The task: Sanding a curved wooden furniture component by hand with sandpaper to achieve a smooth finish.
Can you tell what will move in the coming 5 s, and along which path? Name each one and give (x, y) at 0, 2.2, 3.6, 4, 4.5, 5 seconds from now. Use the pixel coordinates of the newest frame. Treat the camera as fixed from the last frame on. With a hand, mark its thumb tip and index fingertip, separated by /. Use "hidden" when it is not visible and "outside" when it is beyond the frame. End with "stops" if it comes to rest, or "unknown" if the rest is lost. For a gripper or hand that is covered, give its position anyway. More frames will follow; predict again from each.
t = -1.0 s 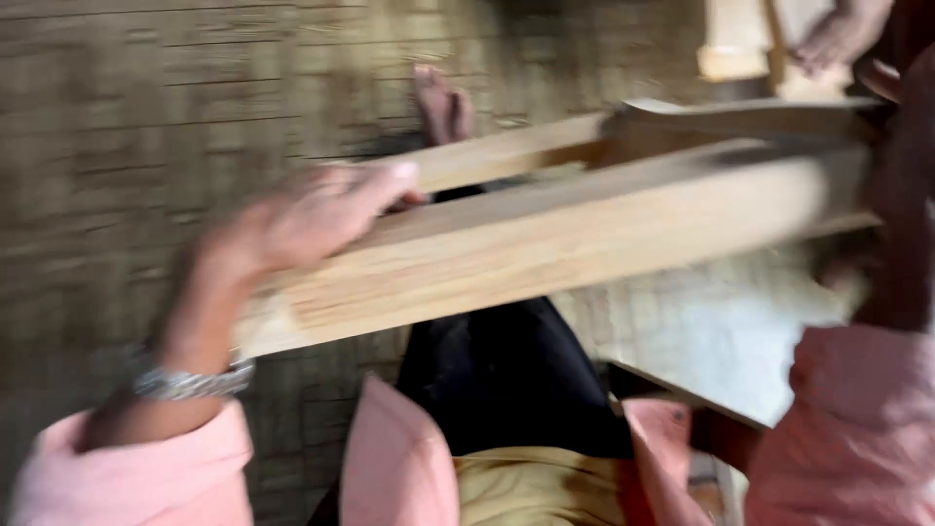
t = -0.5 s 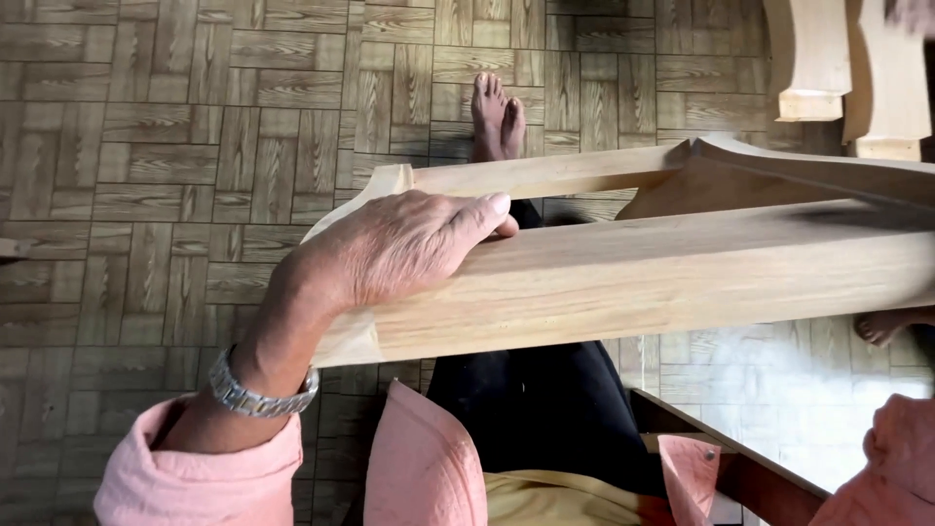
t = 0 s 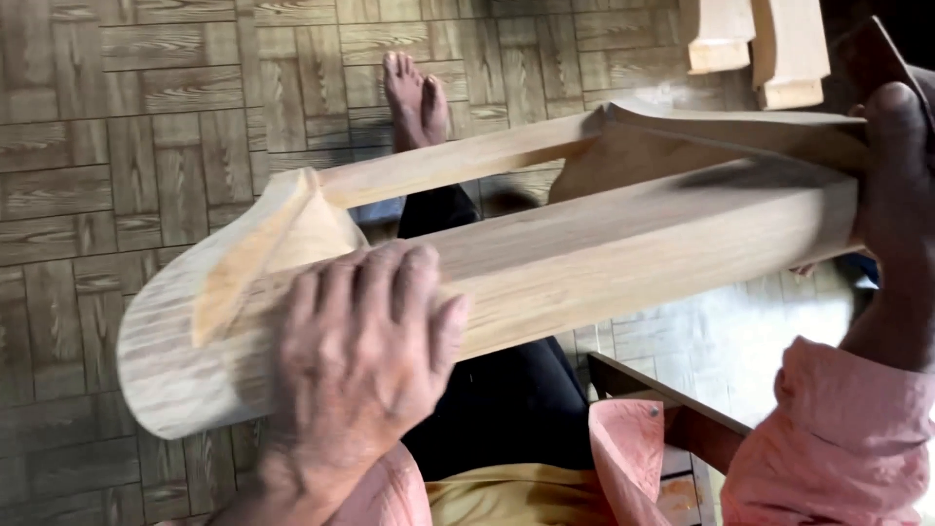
curved pale wooden furniture frame: (541, 263) (534, 260) (543, 275) (522, 279) (477, 323) (485, 296)
reddish-brown sandpaper piece: (881, 61) (863, 76) (528, 339) (313, 366) (389, 357) (436, 390)
left hand: (475, 301)/(428, 256) (315, 291)/(343, 242) (401, 262)/(411, 242) (401, 251)/(399, 283) (258, 277)/(407, 224) (343, 224)/(377, 167)
right hand: (893, 93)/(864, 94) (859, 122)/(853, 59) (521, 422)/(515, 375) (299, 458)/(258, 409) (365, 433)/(348, 389) (457, 512)/(434, 432)

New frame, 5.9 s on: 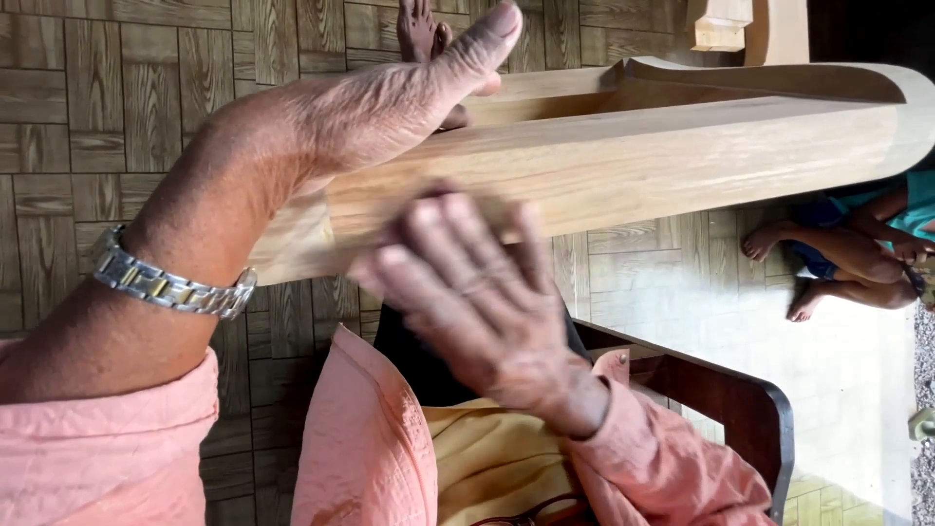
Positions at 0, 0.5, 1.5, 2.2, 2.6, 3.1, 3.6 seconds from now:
curved pale wooden furniture frame: (606, 156) (608, 158) (629, 146) (641, 138) (608, 134) (619, 139) (604, 125)
reddish-brown sandpaper piece: (424, 226) (482, 309) (539, 325) (633, 5) (632, 4) (629, 15) (910, 101)
left hand: (503, 17)/(463, 22) (509, 27)/(486, 97) (525, 114)/(479, 116) (669, 199)/(647, 103) (504, 186)/(429, 67) (397, 27)/outside (508, 80)/(447, 112)
right hand: (400, 301)/(390, 257) (524, 366)/(480, 318) (585, 302)/(518, 294) (653, 24)/outside (649, 23)/outside (647, 25)/(630, 9) outside/(926, 63)

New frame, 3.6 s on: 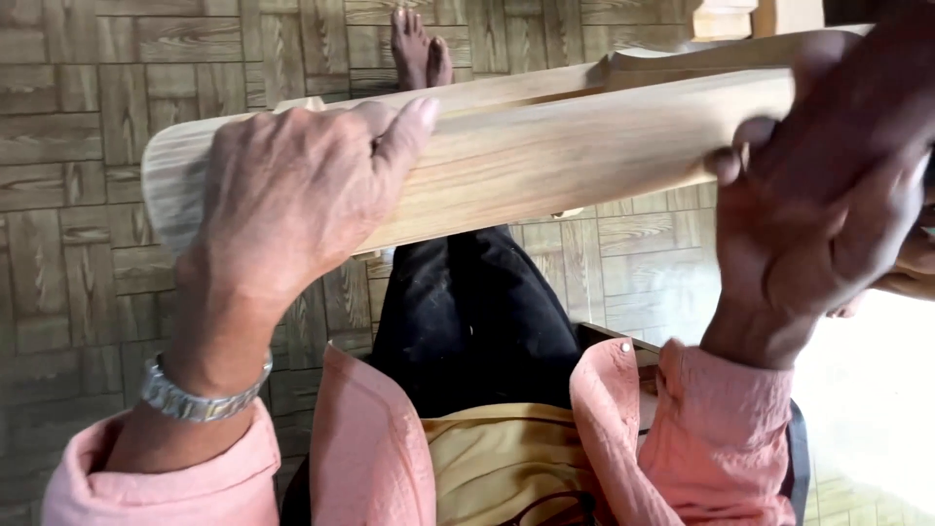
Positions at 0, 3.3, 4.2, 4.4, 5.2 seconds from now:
reddish-brown sandpaper piece: (862, 102) (581, 294) (616, 337) (577, 360) (678, 267)
left hand: (431, 112)/(390, 142) (362, 34)/(373, 84) (419, 84)/(420, 121) (428, 93)/(414, 135) (355, 14)/(428, 82)
right hand: (887, 166)/(883, 58) (543, 305)/(531, 295) (586, 285)/(556, 331) (540, 295)/(512, 323) (666, 205)/(663, 162)

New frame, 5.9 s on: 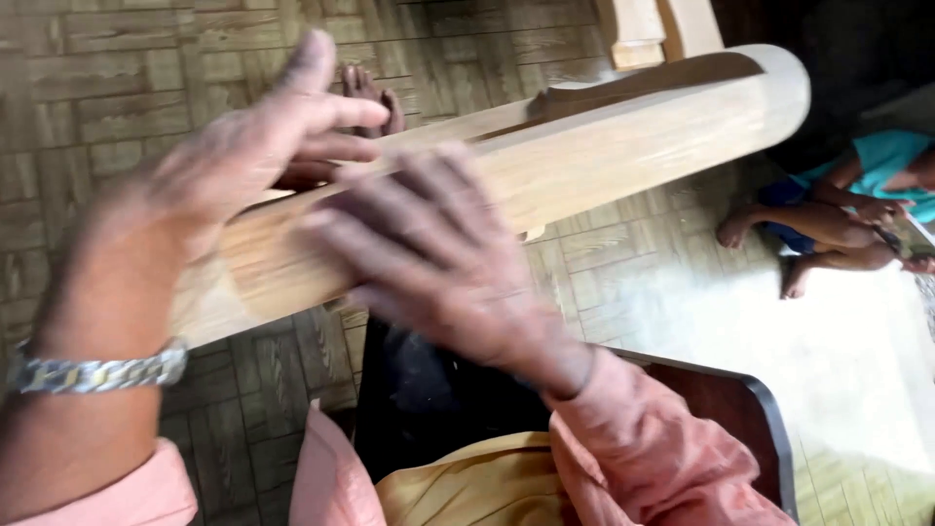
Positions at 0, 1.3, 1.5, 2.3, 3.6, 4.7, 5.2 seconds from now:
curved pale wooden furniture frame: (504, 175) (530, 157) (525, 166) (456, 214) (476, 196) (525, 169) (515, 189)
reddish-brown sandpaper piece: (394, 226) (344, 229) (353, 239) (324, 269) (356, 249) (443, 207) (567, 155)
left hand: (309, 31)/(393, 123) (341, 60)/(349, 235) (330, 84)/(257, 207) (239, 131)/(312, 152) (309, 117)/(351, 111) (297, 117)/(369, 152) (381, 203)/(369, 155)
right hand: (327, 291)/(320, 218) (297, 293)/(232, 269) (321, 296)/(259, 268) (289, 318)/(254, 293) (289, 319)/(296, 239) (335, 329)/(383, 179) (445, 244)/(484, 132)

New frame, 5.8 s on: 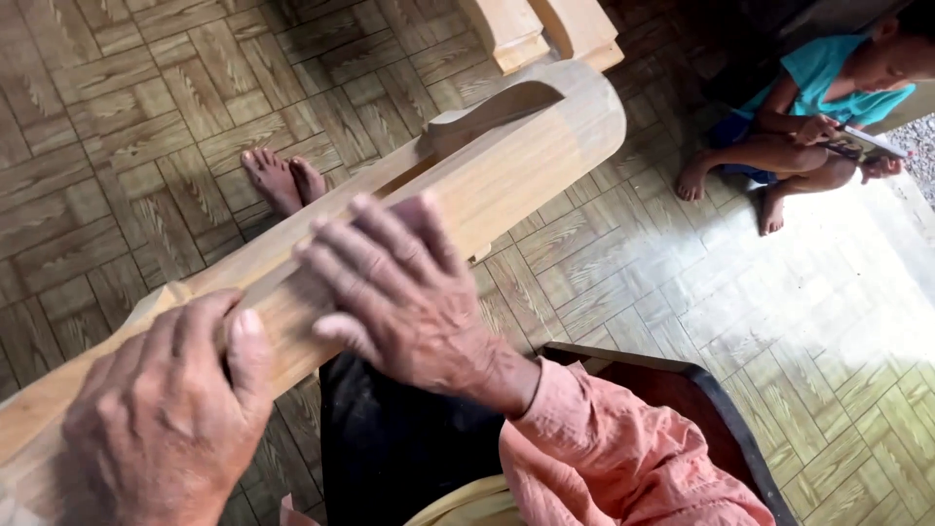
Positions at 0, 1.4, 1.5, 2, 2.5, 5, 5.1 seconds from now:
curved pale wooden furniture frame: (365, 270) (362, 246) (347, 246) (321, 268) (326, 271) (225, 324) (213, 320)
reddish-brown sandpaper piece: (397, 234) (481, 110) (469, 79) (463, 77) (475, 74) hidden hidden
left hand: (240, 305)/(233, 303) (225, 324)/(194, 299) (406, 251)/(347, 211) (386, 320)/(325, 269) unknown
right hand: (309, 332)/(301, 243) (444, 89)/(493, 133) (463, 44)/(459, 64) (464, 16)/(462, 75) (483, 13)/(470, 79) unknown

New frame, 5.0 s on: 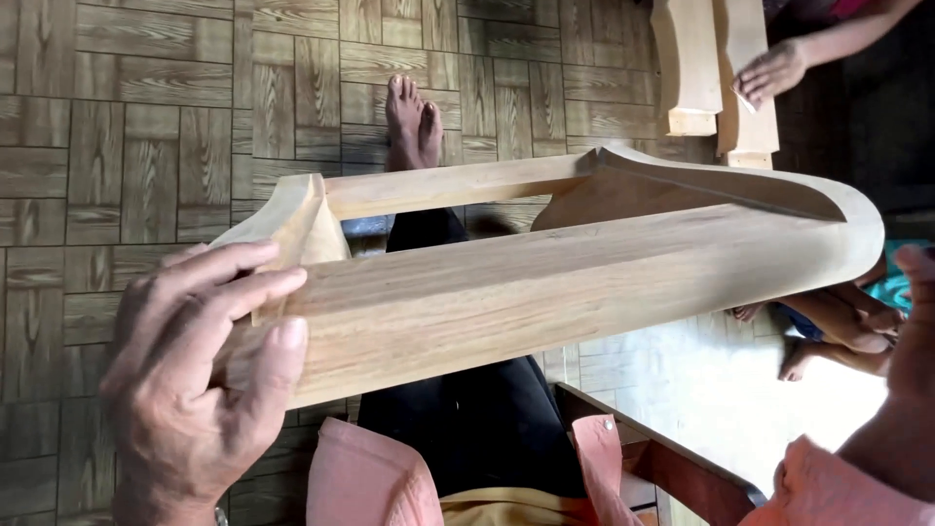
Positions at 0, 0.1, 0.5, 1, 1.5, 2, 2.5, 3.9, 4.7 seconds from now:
curved pale wooden furniture frame: (541, 278) (541, 271) (533, 270) (526, 273) (515, 274) (485, 267) (528, 259) (564, 271) (666, 268)
reddish-brown sandpaper piece: hidden hidden (701, 285) (570, 329) (584, 325) (507, 347) (489, 326) (741, 178) (879, 126)
left hand: (296, 323)/(292, 282) (282, 311)/(295, 280) (298, 309)/(307, 279) (281, 329)/(311, 290) (257, 329)/(299, 276) (191, 331)/(280, 268) (176, 331)/(266, 260) (359, 395)/(275, 381) (497, 322)/(460, 275)

